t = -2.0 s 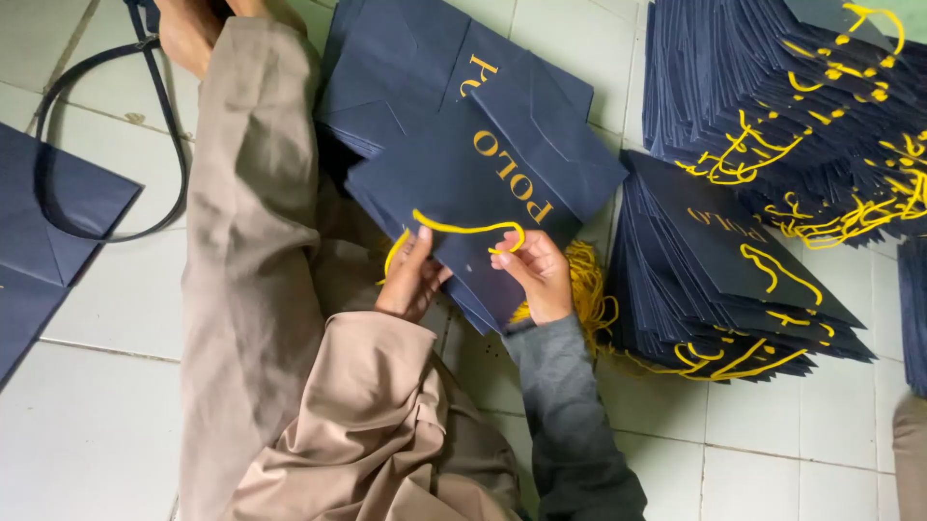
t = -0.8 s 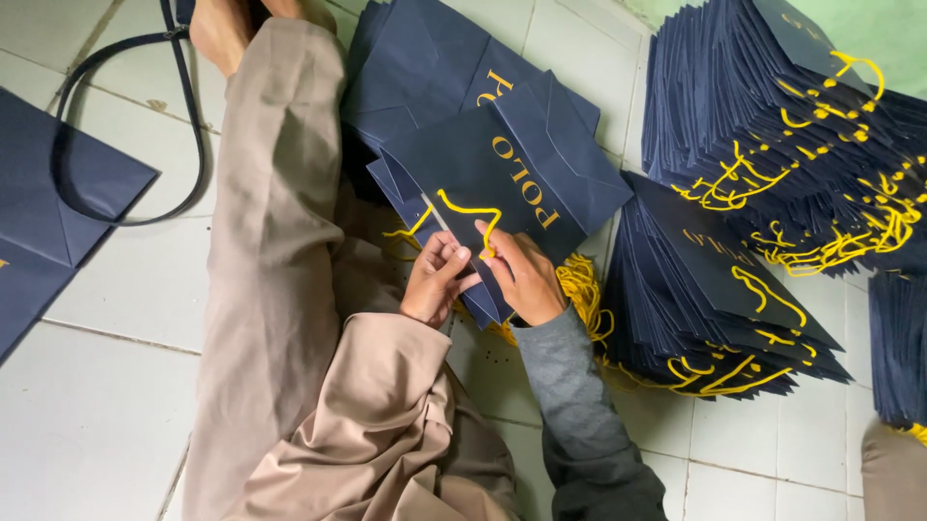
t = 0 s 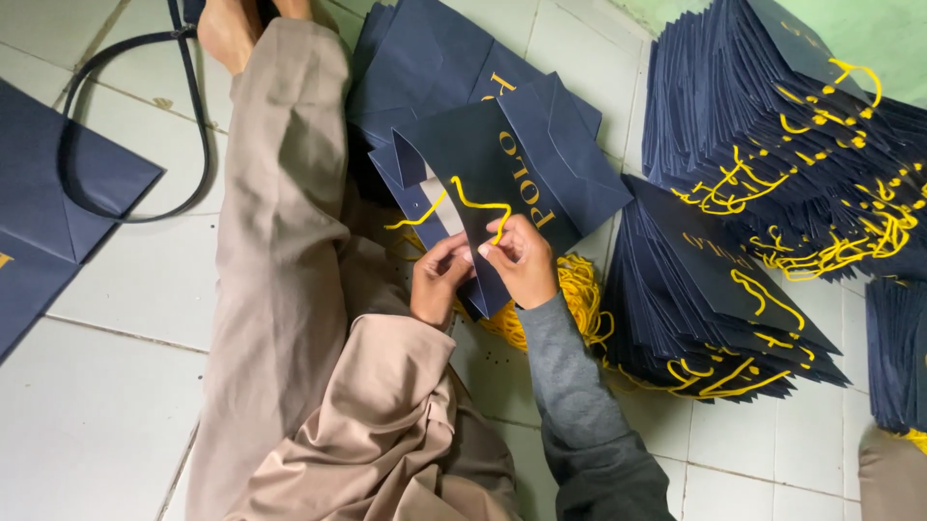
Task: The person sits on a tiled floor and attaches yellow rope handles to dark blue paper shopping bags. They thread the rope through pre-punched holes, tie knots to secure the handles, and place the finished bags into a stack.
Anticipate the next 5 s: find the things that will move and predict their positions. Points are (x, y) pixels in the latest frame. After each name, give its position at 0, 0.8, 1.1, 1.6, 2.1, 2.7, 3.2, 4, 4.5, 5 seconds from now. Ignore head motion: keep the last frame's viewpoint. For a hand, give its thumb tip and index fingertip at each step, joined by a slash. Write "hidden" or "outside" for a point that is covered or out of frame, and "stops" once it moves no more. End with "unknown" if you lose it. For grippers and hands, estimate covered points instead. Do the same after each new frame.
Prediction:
dark blue POLO paper bag: (507, 185) (511, 182) (507, 183) (511, 181) (507, 178) (529, 150) (514, 149) stops
yellow rope handle: (472, 204) (470, 200) (467, 205) (472, 206) (470, 204) (483, 194) (470, 200) (448, 201) stops
left hand: (472, 254)/(468, 233) (469, 252)/(466, 228) (468, 253)/(461, 227) (471, 254)/(470, 227) (468, 247)/(461, 219) (450, 265)/(451, 246) (454, 263)/(467, 280) (446, 249)/(448, 250) (443, 250)/(447, 248) (441, 251)/(441, 248)
right hand: (485, 248)/(488, 228) (474, 241)/(483, 241) (482, 253)/(479, 242) (482, 247)/(483, 246) (471, 283)/(498, 252) (517, 237)/(525, 235) (470, 280)/(470, 269) (459, 242)/(460, 239) (451, 250)/(451, 240) (456, 252)/(453, 245)

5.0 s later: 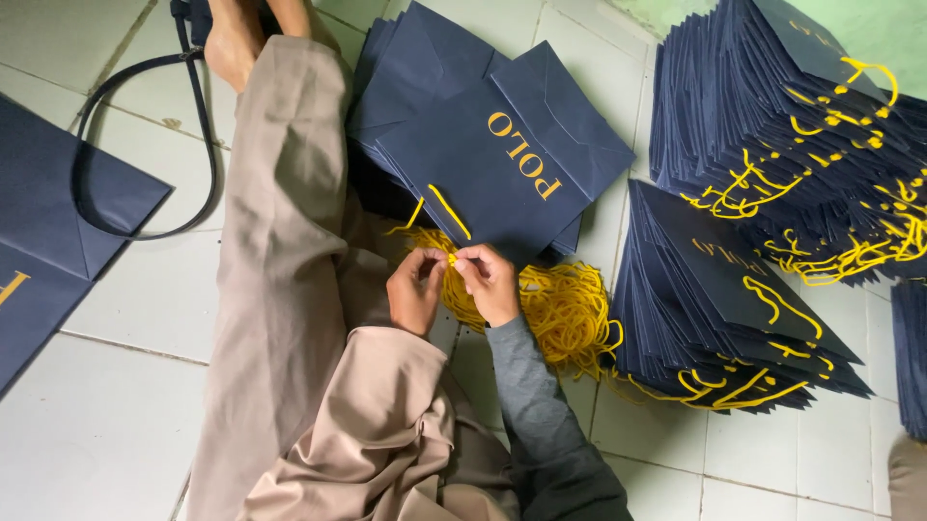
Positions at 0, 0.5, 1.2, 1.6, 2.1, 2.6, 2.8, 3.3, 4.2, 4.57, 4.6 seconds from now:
yellow rope handle: (450, 213) (451, 213) (462, 219) (464, 220) (465, 220) (476, 219) (474, 218) (471, 219) (429, 228) stops
left hand: (444, 262)/(443, 259) (442, 261)/(442, 260) (444, 262)/(445, 262) (457, 271)/(454, 265) (464, 273)/(457, 262) (461, 275)/(448, 263) (425, 255)/(414, 227) (446, 257)/(444, 253) (419, 236)/(420, 234) stops
right hand: (459, 262)/(456, 256) (451, 268)/(457, 254) (468, 263)/(459, 257) (475, 264)/(471, 261) (469, 268)/(459, 262) (482, 269)/(471, 270) (493, 284)/(475, 274) (447, 279)/(453, 256) (428, 226)/(421, 221) stops

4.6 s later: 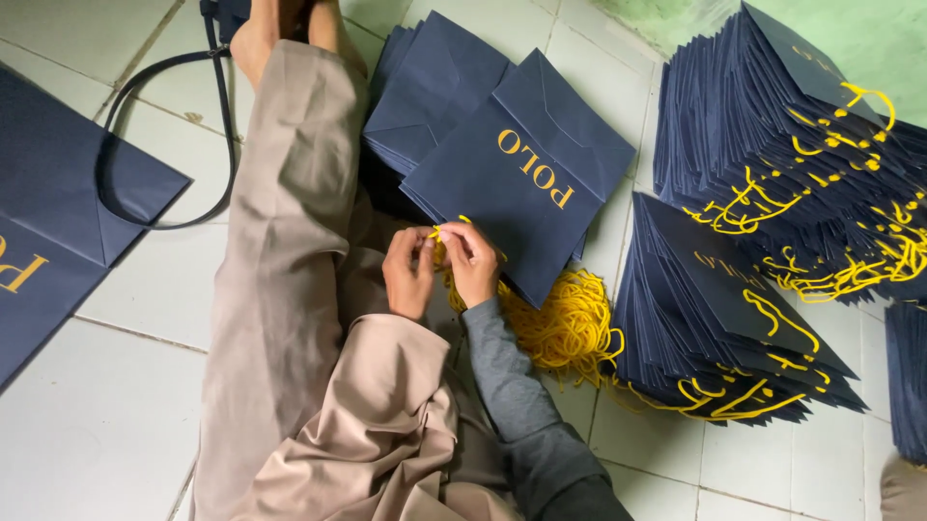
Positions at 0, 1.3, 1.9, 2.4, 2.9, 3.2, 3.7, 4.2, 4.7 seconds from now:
dark blue POLO paper bag: (520, 175) (520, 175) (520, 175) (520, 175) (520, 175) (520, 175) (520, 175) (537, 174) (531, 192)
yellow rope handle: (440, 233) (443, 241) (443, 242) (449, 245) (465, 245) (496, 244) (503, 251) (493, 246) (514, 246)
left hand: (432, 240)/(435, 236) (433, 245)/(435, 244) (427, 241)/(430, 241) (454, 253)/(444, 236) (453, 257)/(452, 251) (461, 262)/(456, 251) (461, 274)/(461, 271) (475, 275)/(463, 255) (452, 265)/(453, 226)
right hand: (442, 233)/(441, 228) (446, 249)/(445, 237) (457, 245)/(442, 243) (459, 252)/(452, 247) (473, 244)/(470, 245) (464, 257)/(455, 249) (475, 255)/(467, 259) (500, 246)/(503, 231) (539, 260)/(528, 261)

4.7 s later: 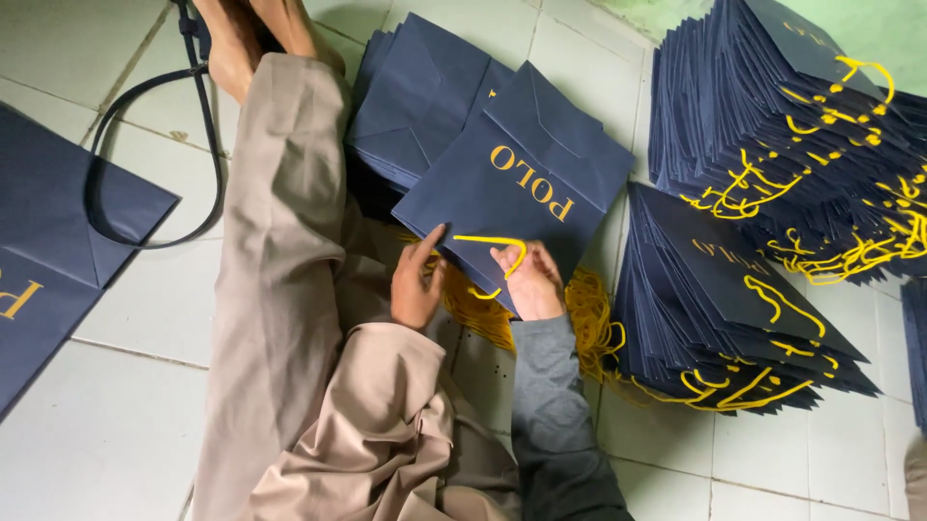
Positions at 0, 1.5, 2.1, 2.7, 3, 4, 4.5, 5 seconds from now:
dark blue POLO paper bag: (514, 188) (513, 178) (562, 142) (508, 151) stops
yellow rope handle: (503, 243) (416, 259) (416, 259) (416, 259) (416, 259) (416, 259) (416, 259) hidden
yellow rope handle: hidden hidden hidden hidden (565, 302) (505, 315) (525, 245) (511, 251)
left hand: (443, 265)/(441, 227) (422, 163)/(398, 139) (445, 249)/(436, 227) (405, 253)/(398, 248) (469, 279)/(473, 271) (491, 309)/(490, 302) (457, 267)/(461, 260) (460, 253)/(461, 259)
right hand: (528, 256)/(518, 258) (429, 231)/(420, 177) (580, 267)/(631, 250) (550, 299)/(557, 292) (551, 301)/(553, 297) (491, 311)/(495, 297) (531, 248)/(524, 235) (504, 259)/(505, 244)

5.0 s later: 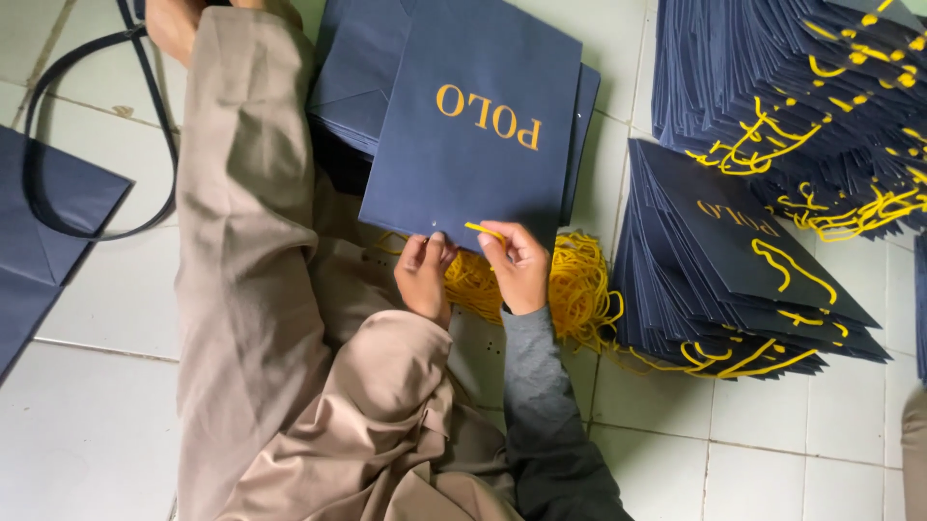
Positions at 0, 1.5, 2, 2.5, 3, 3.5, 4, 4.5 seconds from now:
dark blue POLO paper bag: (478, 119) (448, 146) (452, 147) (456, 144) (454, 142) (454, 142) (464, 130) (457, 126)
yellow rope handle: (490, 232) (454, 263) (458, 292) (469, 274) (469, 276) (460, 268) (462, 233) (475, 245)
left hand: (437, 234)/(438, 240) (418, 246)/(415, 213) (432, 249)/(423, 220) (434, 243)/(431, 217) (441, 241)/(437, 235) (435, 236)/(439, 237) (466, 279)/(466, 278) (410, 220)/(407, 227)
right hand: (482, 240)/(483, 224) (438, 241)/(429, 236) (427, 237)/(431, 246) (443, 236)/(438, 237) (441, 222)/(445, 233) (435, 240)/(428, 229) (455, 233)/(458, 217) (523, 277)/(511, 250)

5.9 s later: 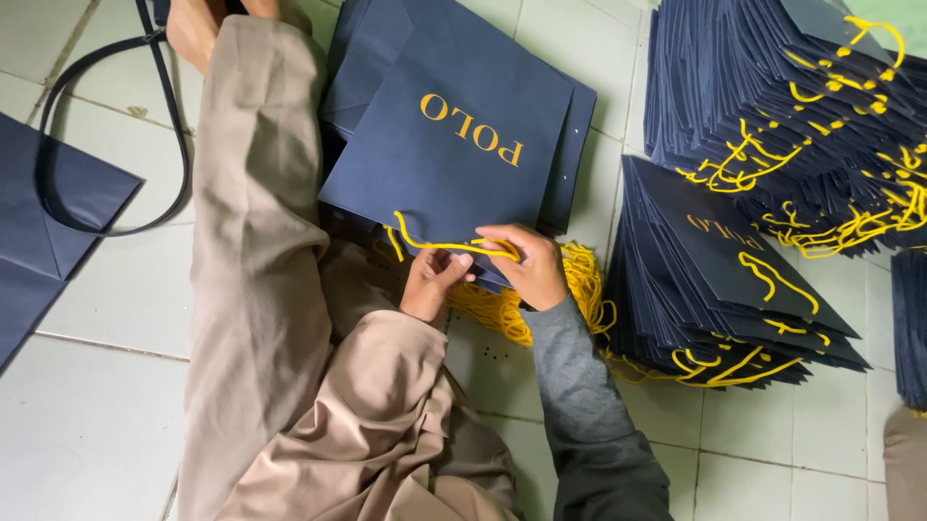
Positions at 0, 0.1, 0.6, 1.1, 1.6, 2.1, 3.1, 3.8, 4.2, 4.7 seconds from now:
yellow rope handle: (442, 246) (441, 247) (441, 243) (429, 241) (428, 236) (433, 230) (442, 225) (441, 243) stops
left hand: (467, 257)/(460, 239) (469, 258)/(461, 243) (471, 260)/(460, 237) (455, 250)/(457, 233) (451, 247)/(453, 245) (453, 247)/(453, 245) (453, 246)/(452, 238) (461, 255)/(454, 249) stops
right hand: (487, 248)/(480, 235) (485, 246)/(478, 237) (476, 243)/(470, 244) (465, 235)/(467, 247) (466, 238)/(463, 251) (466, 241)/(471, 244) (476, 252)/(472, 244) (471, 255)/(467, 245) (472, 253)/(469, 243) (475, 267)/(495, 207)

